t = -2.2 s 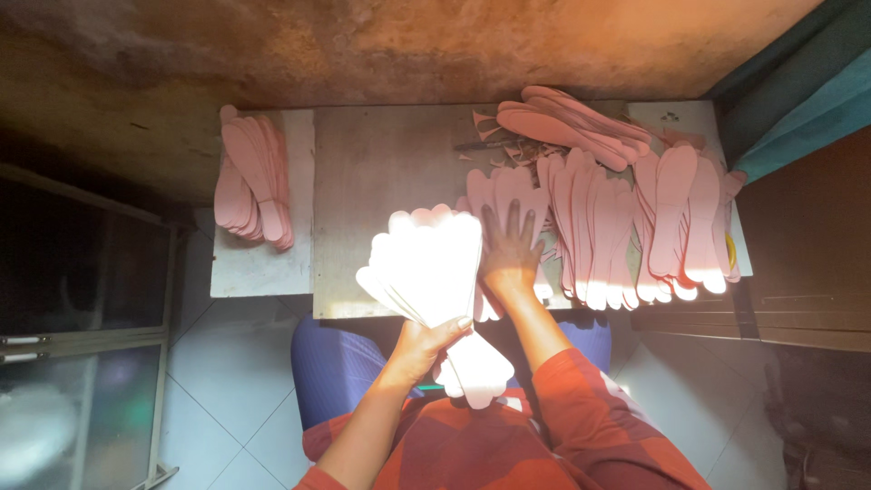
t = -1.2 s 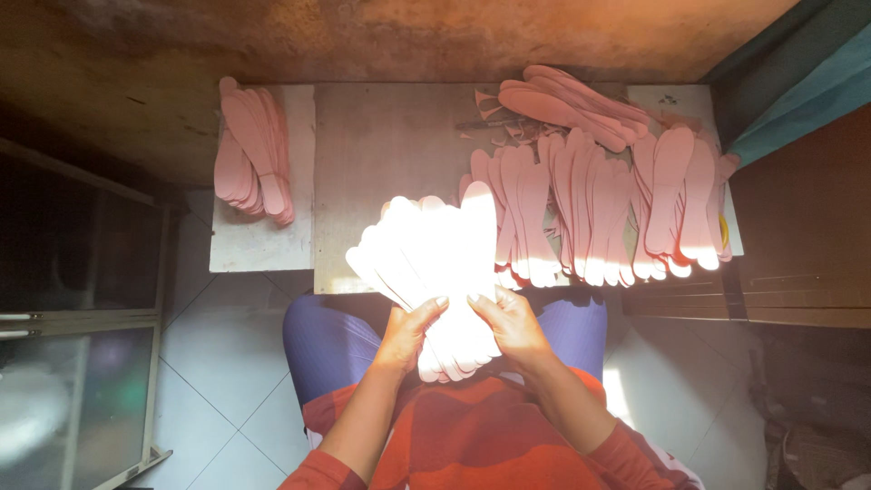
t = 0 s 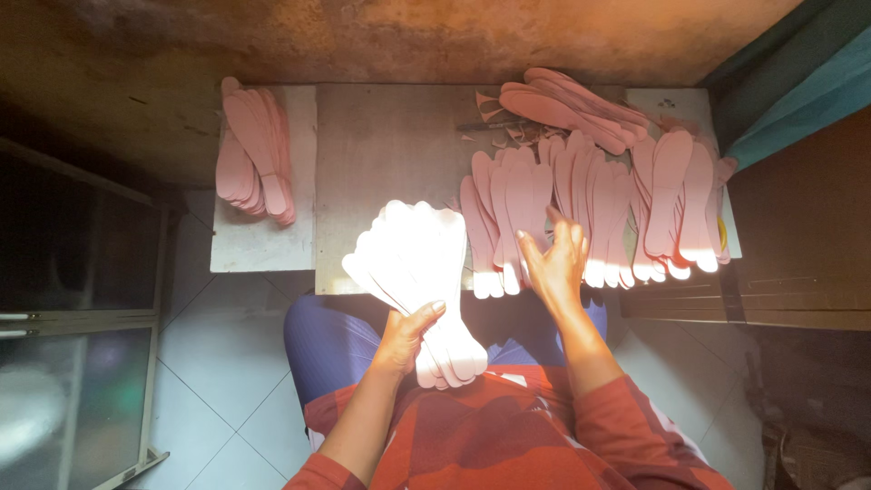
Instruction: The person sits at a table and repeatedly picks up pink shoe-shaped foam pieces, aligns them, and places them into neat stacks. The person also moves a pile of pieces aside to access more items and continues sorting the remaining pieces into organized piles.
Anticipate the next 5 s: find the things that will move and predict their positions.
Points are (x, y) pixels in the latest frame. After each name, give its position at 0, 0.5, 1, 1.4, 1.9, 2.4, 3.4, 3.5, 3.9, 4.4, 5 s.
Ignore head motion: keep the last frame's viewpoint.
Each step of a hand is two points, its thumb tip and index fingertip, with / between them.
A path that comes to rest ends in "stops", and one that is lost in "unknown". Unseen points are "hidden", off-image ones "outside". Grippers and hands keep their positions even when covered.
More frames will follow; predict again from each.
fanned bunch of pink foam insoles: (421, 283) (436, 285) (445, 286) (443, 290) (448, 290) (445, 292) (375, 302) (390, 300) (388, 311) (318, 324) (388, 297)
pink foam insole: hidden (474, 263) (481, 272) (461, 280) (595, 208) hidden hidden hidden hidden hidden hidden
pink foam insole: hidden hidden hidden hidden hidden (493, 274) (420, 263) (435, 262) (429, 263) (341, 221) (340, 218)
left hand: (439, 304)/(435, 283) (453, 305)/(447, 275) (455, 311)/(447, 275) (456, 319)/(451, 283) (464, 314)/(455, 282) (456, 304)/(457, 279) (396, 324)/(396, 305) (412, 322)/(411, 301) (406, 324)/(410, 306) (341, 338)/(335, 314) (408, 306)/(405, 288)
right hand: (516, 233)/(540, 211) (464, 312)/(460, 309) (476, 317)/(462, 313) (465, 326)/(465, 303) (573, 242)/(575, 229) (478, 311)/(480, 296) (427, 289)/(420, 276) (436, 293)/(427, 283) (435, 274)/(426, 278) (342, 228)/(364, 206) (448, 294)/(441, 292)

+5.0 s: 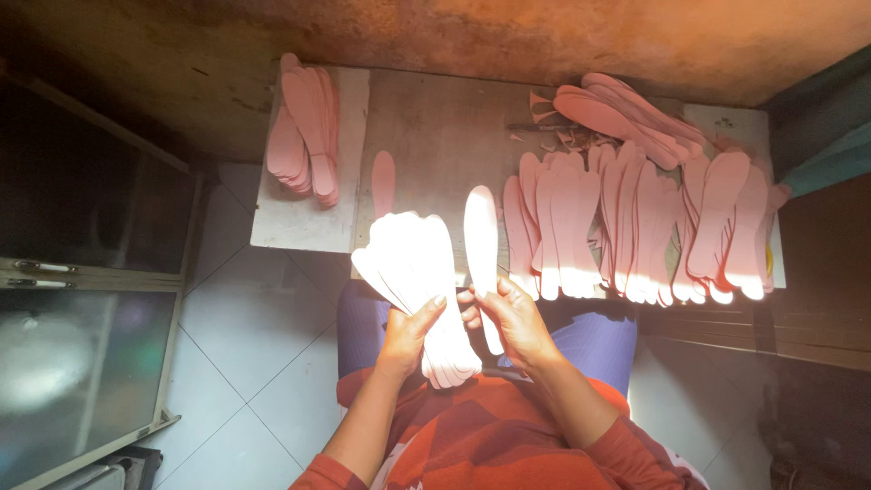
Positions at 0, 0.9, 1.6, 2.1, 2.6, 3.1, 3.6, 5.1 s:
fanned bunch of pink foam insoles: (419, 289) (434, 287) (386, 291) (405, 286) (429, 284) (452, 283) (444, 291) (399, 286)
three pink foam insoles: (483, 265) (521, 269) (477, 246) (452, 201) stops
pink foam insole: hidden hidden hidden hidden (451, 271) (489, 276) (472, 285) (464, 220)
left hand: (439, 299)/(436, 281) (462, 306)/(460, 287) (413, 309)/(417, 289) (432, 304)/(427, 285) (437, 311)/(434, 284) (464, 303)/(453, 270) (457, 309)/(453, 287) (422, 301)/(417, 286)
right hand: (481, 292)/(473, 289) (490, 300)/(497, 281) (450, 262)/(453, 257) (462, 277)/(468, 251) (458, 310)/(457, 302) (468, 322)/(472, 304) (461, 328)/(463, 307) (453, 248)/(464, 234)

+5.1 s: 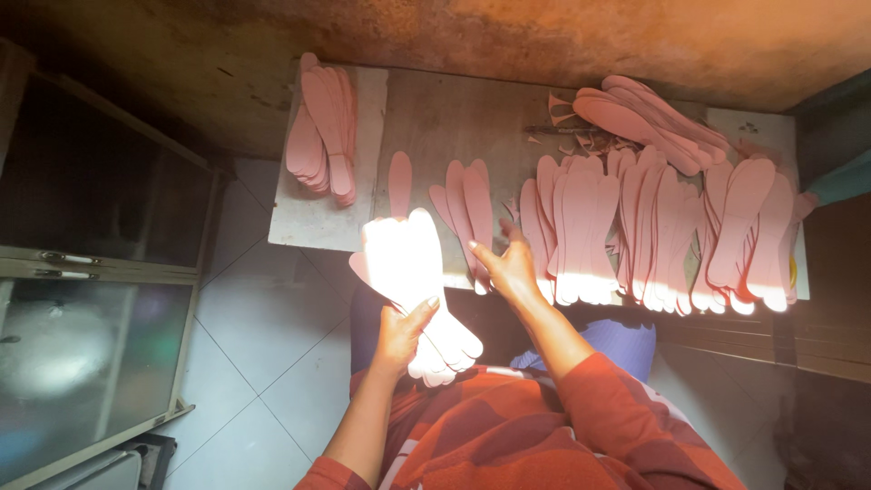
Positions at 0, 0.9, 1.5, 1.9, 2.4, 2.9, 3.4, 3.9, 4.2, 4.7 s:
fanned bunch of pink foam insoles: (412, 286) (372, 290) (430, 274) (404, 279) (428, 278) (437, 279) (451, 279) (449, 282) (471, 282) (467, 281)
pink foam insole: hidden hidden (454, 274) (478, 261) (478, 221) hidden hidden hidden hidden hidden
pink foam insole: hidden hidden hidden hidden hidden (480, 268) (478, 277) (577, 223) stops
left hand: (434, 301)/(430, 286) (400, 304)/(387, 274) (438, 307)/(442, 274) (421, 313)/(431, 282) (444, 306)/(445, 283) (456, 302)/(458, 281) (461, 307)/(463, 288) (470, 309)/(468, 286) (479, 312)/(482, 285) (474, 304)/(473, 283)
right hand: (467, 249)/(478, 236) (400, 286)/(407, 249) (470, 295)/(470, 282) (484, 279)/(488, 266) (454, 307)/(464, 281) (488, 298)/(485, 290) (489, 313)/(488, 305) (530, 288)/(543, 264) (493, 316)/(493, 301) (490, 316)/(495, 301)

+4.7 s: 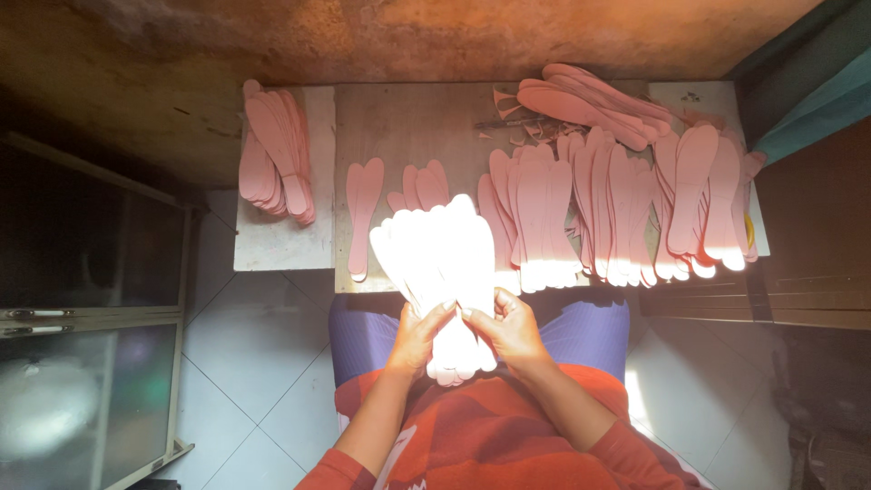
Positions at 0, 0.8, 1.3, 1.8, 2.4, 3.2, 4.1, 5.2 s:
fanned bunch of pink foam insoles: (440, 283) (382, 290) (325, 284) (333, 304) (406, 281) (387, 307) (410, 282) (422, 290)
pair of pink foam insoles: (474, 275) (476, 273) (446, 251) (364, 199) stops
pink foam insole: hidden hidden hidden hidden (459, 253) (498, 240) (537, 214) hidden
pink foam insole: hidden hidden hidden hidden hidden (475, 261) (445, 226) hidden
left hand: (448, 305)/(447, 284) (406, 307)/(404, 291) (357, 301)/(354, 290) (366, 318)/(363, 306) (425, 307)/(429, 277) (398, 318)/(413, 301) (426, 304)/(420, 279) (452, 322)/(446, 291)
right hand: (466, 315)/(469, 299) (478, 300)/(468, 298) (454, 273)/(450, 270) (370, 234)/(375, 226) (452, 282)/(449, 276) (475, 263)/(472, 255) (438, 323)/(444, 306) (470, 293)/(458, 294)

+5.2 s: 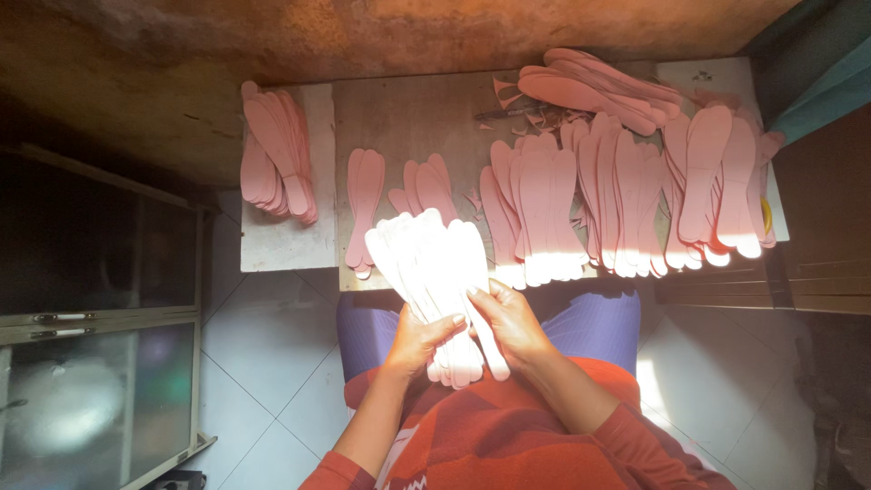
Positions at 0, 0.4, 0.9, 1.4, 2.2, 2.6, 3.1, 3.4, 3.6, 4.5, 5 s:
fanned bunch of pink foam insoles: (427, 286) (431, 288) (418, 286) (409, 288) (416, 278) (419, 278) (410, 275) (409, 277) (400, 275) (422, 282) (438, 280)
few pink foam insoles: (475, 293) (476, 294) (480, 298) (468, 294) (438, 195) (438, 195) hidden hidden hidden hidden hidden
pair of pink foam insoles: hidden hidden hidden hidden hidden (478, 284) (472, 284) (501, 272) (489, 282) (450, 195) hidden
pink foam insole: hidden hidden hidden hidden hidden hidden hidden hidden hidden (481, 264) (490, 289)
left hand: (458, 317)/(452, 286) (463, 321)/(460, 287) (450, 320)/(447, 291) (435, 318)/(427, 284) (444, 309)/(439, 278) (447, 305)/(438, 272) (438, 303)/(435, 275) (434, 302)/(431, 279) (427, 301)/(428, 281) (435, 306)/(441, 282) (455, 307)/(456, 286)
right hand: (475, 287)/(463, 288) (458, 304)/(465, 278) (469, 297)/(469, 274) (467, 296)/(466, 272) (441, 280)/(444, 263) (474, 277)/(469, 262) (470, 285)/(466, 268) (502, 268)/(492, 259) (493, 284)/(480, 269) (473, 265)/(470, 255) (474, 298)/(473, 280)

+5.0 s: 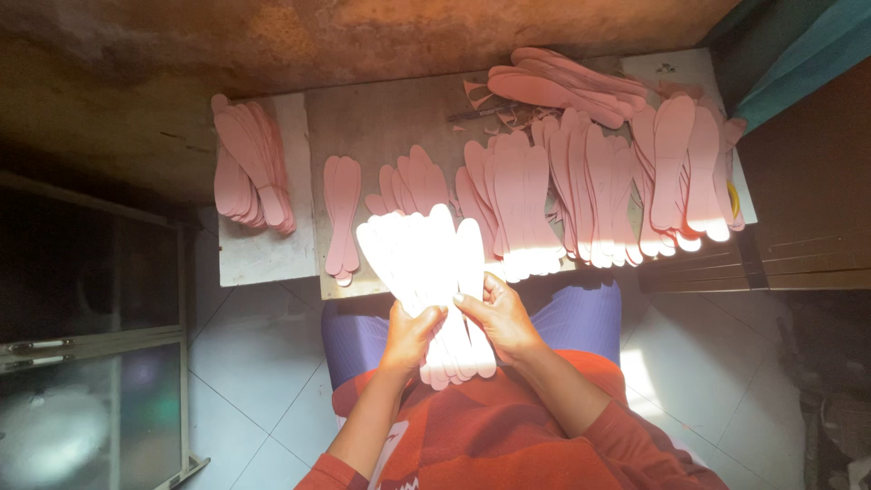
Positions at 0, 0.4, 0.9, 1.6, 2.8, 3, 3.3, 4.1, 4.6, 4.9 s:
fanned bunch of pink foam insoles: (421, 283) (387, 284) (327, 299) (431, 279) (483, 271) (474, 268) (460, 269) (450, 276) (445, 276) (442, 279)
pink foam insole: (472, 289) (434, 214) hidden hidden hidden hidden hidden hidden hidden hidden
pink foam insole: hidden (475, 280) (374, 225) (354, 215) stops
few pink foam insoles: hidden hidden hidden hidden (517, 269) (527, 270) (512, 282) (507, 281) (508, 273) (498, 283)
left hand: (440, 308)/(439, 288) (402, 301)/(403, 288) (357, 314)/(345, 285) (456, 294)/(455, 278) (506, 295)/(502, 271) (484, 297)/(491, 271) (479, 296)/(483, 271) (474, 301)/(473, 273) (467, 301)/(467, 272) (471, 299)/(464, 272)
right hand: (457, 298)/(455, 281) (477, 286)/(468, 268) (371, 224)/(381, 204) (482, 298)/(481, 291) (513, 265)/(518, 251) (530, 261)/(525, 251) (507, 273)/(503, 263) (499, 279)/(496, 267) (501, 273)/(498, 264) (486, 283)/(484, 271)

